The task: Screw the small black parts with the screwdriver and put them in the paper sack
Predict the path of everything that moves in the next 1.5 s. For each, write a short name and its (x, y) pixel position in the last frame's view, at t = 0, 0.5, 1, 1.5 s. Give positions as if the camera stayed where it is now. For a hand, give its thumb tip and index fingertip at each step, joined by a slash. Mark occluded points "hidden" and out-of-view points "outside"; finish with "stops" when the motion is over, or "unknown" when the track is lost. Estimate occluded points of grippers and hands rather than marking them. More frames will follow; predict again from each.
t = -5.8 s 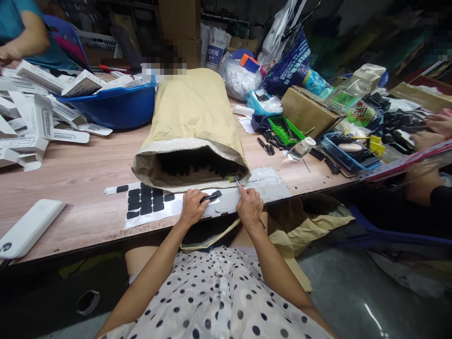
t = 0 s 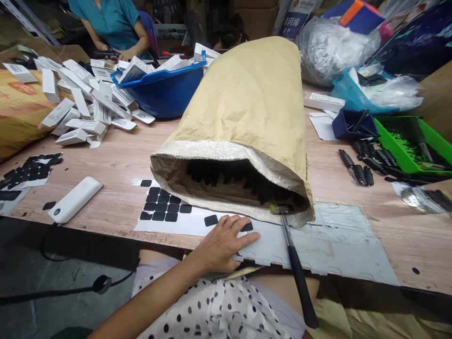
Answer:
left hand: (239, 260)/(258, 235) (236, 252)/(255, 230) (242, 243)/(255, 221) (251, 181)/(252, 171)

